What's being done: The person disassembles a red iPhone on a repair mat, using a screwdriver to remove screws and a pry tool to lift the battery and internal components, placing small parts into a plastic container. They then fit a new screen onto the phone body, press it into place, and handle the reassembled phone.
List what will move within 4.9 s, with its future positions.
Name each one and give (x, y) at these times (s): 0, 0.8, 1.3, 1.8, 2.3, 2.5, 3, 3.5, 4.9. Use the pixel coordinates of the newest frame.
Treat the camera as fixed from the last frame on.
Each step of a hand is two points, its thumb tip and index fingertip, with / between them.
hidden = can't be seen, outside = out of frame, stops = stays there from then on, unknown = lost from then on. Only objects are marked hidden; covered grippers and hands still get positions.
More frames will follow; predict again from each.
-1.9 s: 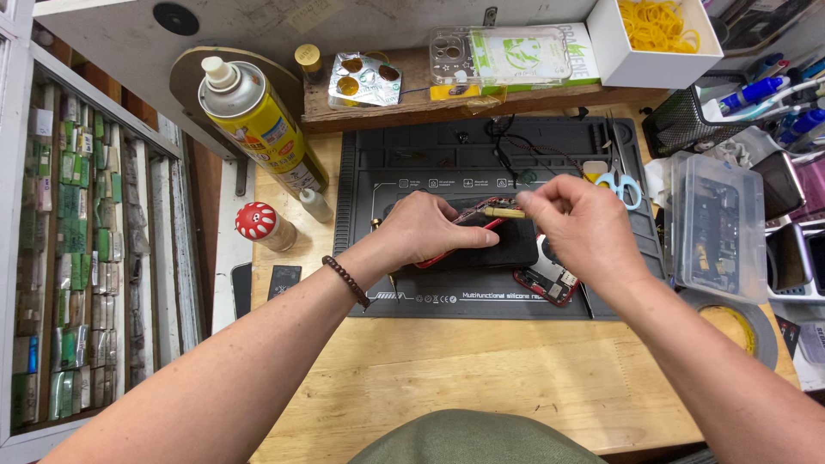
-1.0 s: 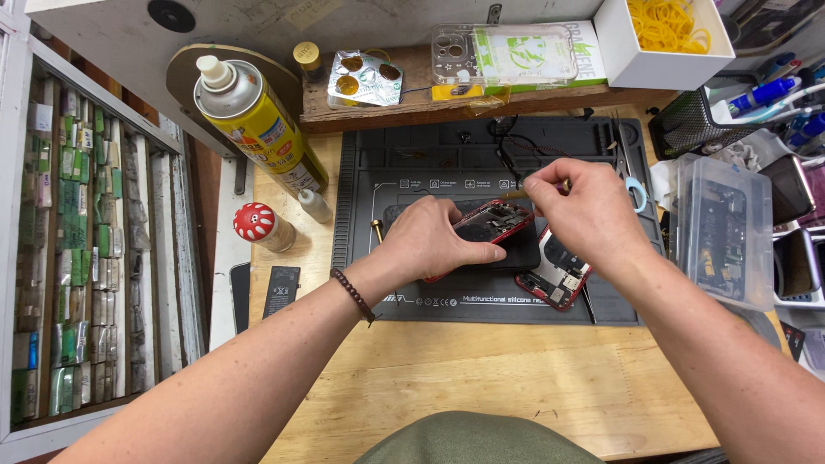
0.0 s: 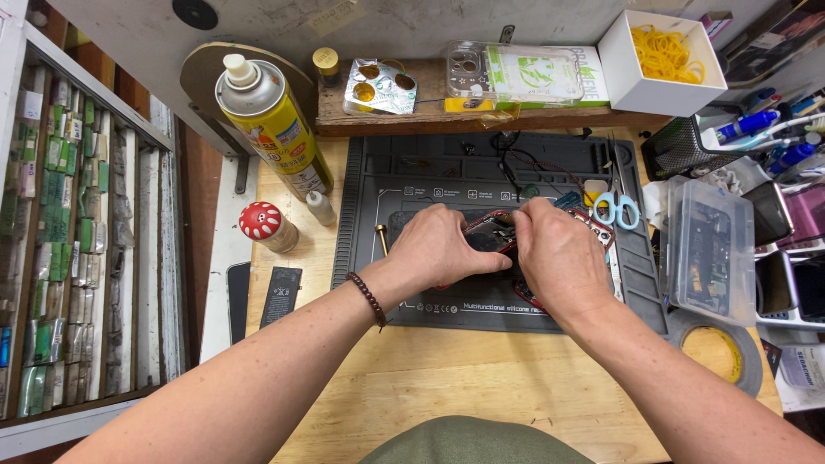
right hand: (519, 215)/(530, 223) (519, 208)/(541, 221) (509, 205)/(547, 215) (523, 206)/(540, 225) (518, 208)/(527, 203) (524, 201)/(528, 197) (523, 206)/(530, 204) stops

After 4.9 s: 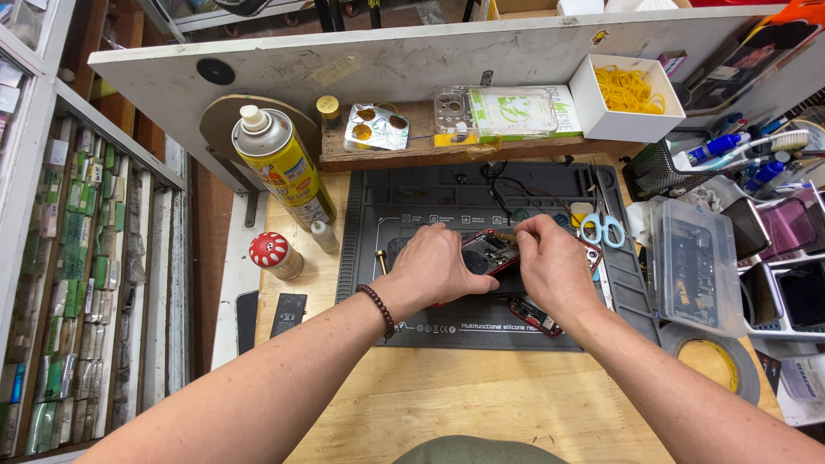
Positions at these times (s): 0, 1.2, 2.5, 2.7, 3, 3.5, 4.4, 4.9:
red iPhone housing: (477, 258) (476, 268) (472, 280) (470, 280) (471, 279) (472, 276) (470, 270) (467, 263)
gold screwdriver with purple cap: (508, 237) (508, 240) (519, 259) (517, 259) (521, 259) (521, 255) (574, 237) (591, 286)
left hand: (494, 290)/(451, 265) (492, 301)/(455, 254) (488, 313)/(455, 271) (489, 312)/(455, 271) (489, 312)/(455, 271) (492, 306)/(453, 267) (491, 301)/(451, 256) (486, 293)/(447, 251)
right hand: (522, 230)/(520, 230) (516, 236)/(520, 234) (519, 260)/(521, 250) (518, 259)/(518, 252) (520, 258)/(520, 250) (522, 255)/(526, 247) (597, 242)/(598, 243) (610, 265)/(596, 279)

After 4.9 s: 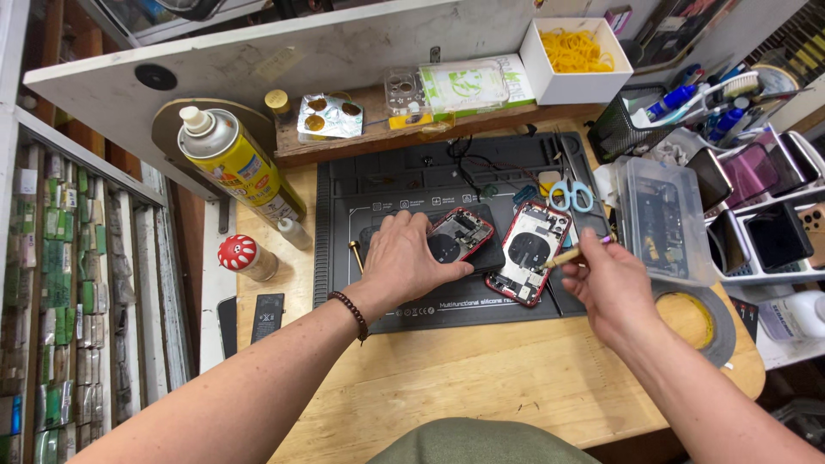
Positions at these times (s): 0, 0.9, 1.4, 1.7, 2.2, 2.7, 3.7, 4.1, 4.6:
gold screwdriver with purple cap: (571, 254) (576, 231) (563, 232) (564, 234) (572, 224) (579, 227) (580, 243) stops
left hand: (467, 273)/(426, 235) (453, 280)/(414, 239) (451, 281)/(410, 240) (452, 277)/(409, 235) (453, 274)/(411, 232) (458, 270)/(413, 230) (461, 274)/(415, 234) stops
right hand: (587, 231)/(575, 247) (558, 239)/(558, 231) (543, 240)/(546, 236) (545, 238)/(546, 238) (548, 230)/(552, 233) (553, 232)/(560, 236) (560, 249)/(562, 252) (559, 250)/(560, 252) (557, 246)/(561, 244)

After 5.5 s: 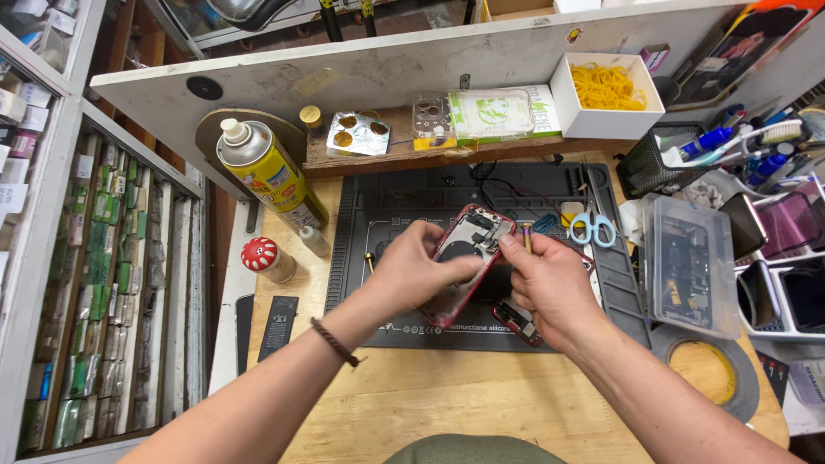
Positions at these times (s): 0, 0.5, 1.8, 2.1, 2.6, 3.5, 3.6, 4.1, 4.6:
red iPhone housing: (462, 262) (437, 249) (338, 290) (347, 299) (330, 288) stops
red iPhone housing: (520, 320) (520, 320) (555, 286) (555, 284) (535, 261) (480, 240) (480, 240) (480, 237) (465, 235)
gold screwdriver with purple cap: (527, 240) (510, 238) (622, 275) (603, 279) (594, 249) (541, 216) (541, 217) (544, 216) (532, 245)
left hand: (473, 264)/(444, 241) (429, 234)/(440, 229) (324, 277)/(329, 271) (335, 293)/(326, 276) (394, 274)/(394, 259) (449, 244)/(468, 241) (450, 242)/(468, 243) (472, 281)/(479, 256) (469, 274)/(466, 254)
right hand: (508, 239)/(507, 252) (496, 243)/(493, 259) (599, 277)/(600, 289) (582, 286)/(586, 293) (570, 259)/(570, 263) (518, 226)/(516, 228) (517, 226)/(514, 228) (519, 224)/(516, 226) (503, 252)/(505, 247)

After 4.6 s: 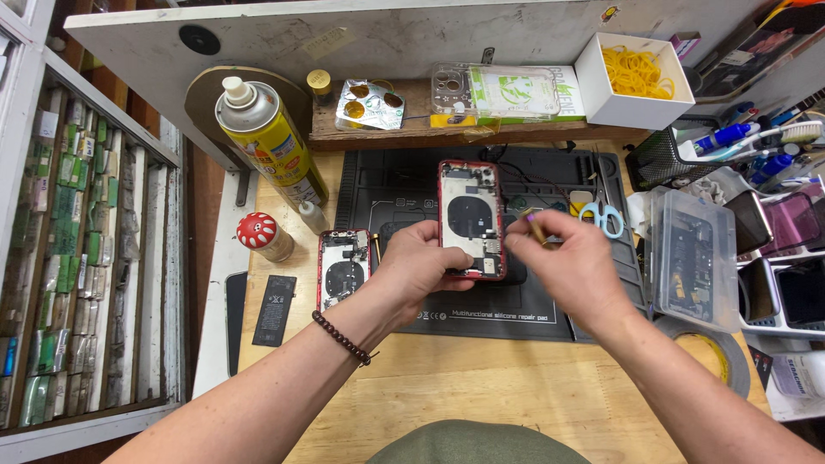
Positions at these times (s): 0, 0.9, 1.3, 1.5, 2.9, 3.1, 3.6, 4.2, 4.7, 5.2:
red iPhone housing: (470, 219) (463, 215) (451, 219) stops
gold screwdriver with purple cap: (538, 232) (493, 255) (548, 218) (562, 210) (531, 230) (515, 227) (506, 214) (494, 232) stops
left hand: (471, 260)/(468, 239) (469, 257)/(462, 235) (452, 257)/(449, 238) (450, 258)/(446, 243) (455, 260)/(449, 242) stops
right hand: (508, 238)/(509, 233) (485, 260)/(488, 252) (532, 225)/(537, 230) (549, 214)/(551, 222) (503, 239)/(504, 241) (488, 236)/(488, 235) (483, 224)/(490, 220) (485, 241)/(481, 244) (483, 255)/(479, 253) (478, 247)/(480, 252)

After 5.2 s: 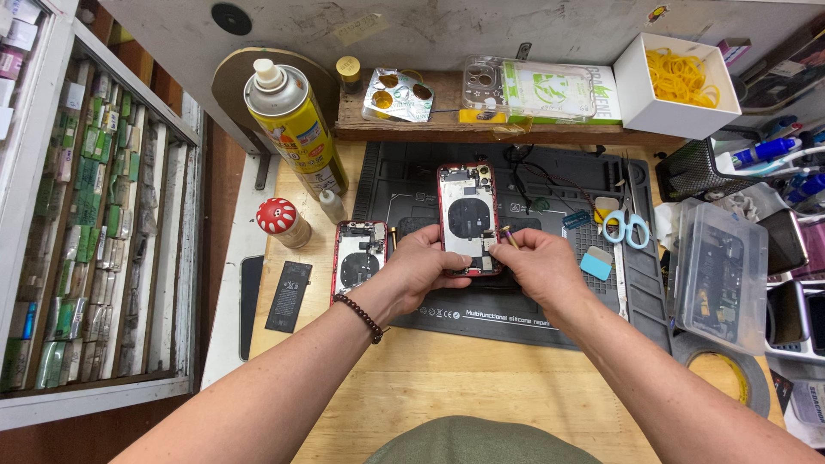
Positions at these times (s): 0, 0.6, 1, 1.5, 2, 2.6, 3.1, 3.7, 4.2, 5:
red iPhone housing: (469, 219) (469, 219) (469, 218) (473, 222) (493, 206) (464, 236) (454, 237) stops
gold screwdriver with purple cap: (511, 238) (511, 239) (512, 242) (522, 223) hidden hidden (719, 289) (701, 278) (662, 298) (729, 299)
clear plastic tray holding a phone screen: (718, 275) (718, 275) (718, 275) (718, 275) (718, 275) (718, 275) (699, 269) (685, 274) (641, 301) (689, 298)
left hand: (468, 260)/(467, 238) (456, 251)/(465, 241) (454, 246)/(463, 237) (451, 222)/(464, 223) (454, 192)/(478, 204) (434, 239)/(414, 258) (602, 276)/(593, 280) (607, 285)/(594, 265) (572, 307)/(561, 293) (610, 291)/(604, 274)
right hand: (493, 247)/(495, 251) (493, 244)/(498, 254) (497, 251)/(494, 252) (509, 238)/(508, 211) (532, 192)/(539, 205) (569, 257)/(585, 252) (690, 284)/(722, 283) (686, 276)/(674, 282) (644, 294)/(643, 323) (705, 290)/(702, 297)

